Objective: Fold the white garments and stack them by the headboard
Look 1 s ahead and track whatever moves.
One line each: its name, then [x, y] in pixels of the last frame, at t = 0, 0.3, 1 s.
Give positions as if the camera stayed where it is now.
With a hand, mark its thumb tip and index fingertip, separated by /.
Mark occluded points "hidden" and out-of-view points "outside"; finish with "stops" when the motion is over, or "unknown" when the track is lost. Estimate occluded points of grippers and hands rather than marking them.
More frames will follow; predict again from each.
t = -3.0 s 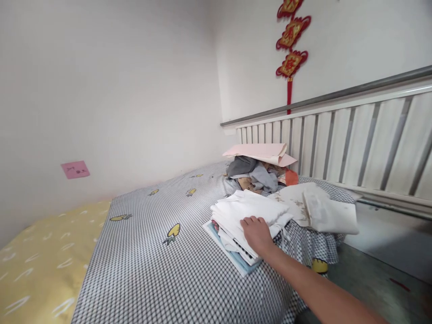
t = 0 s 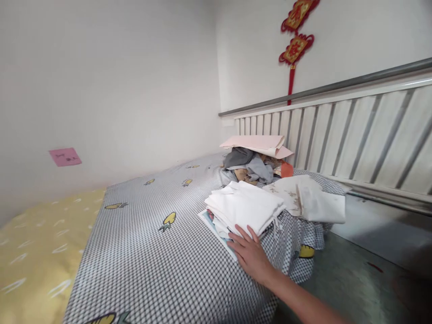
right hand: [238, 251]/[225, 246] [210, 279]/[197, 270] [172, 310]/[171, 283]

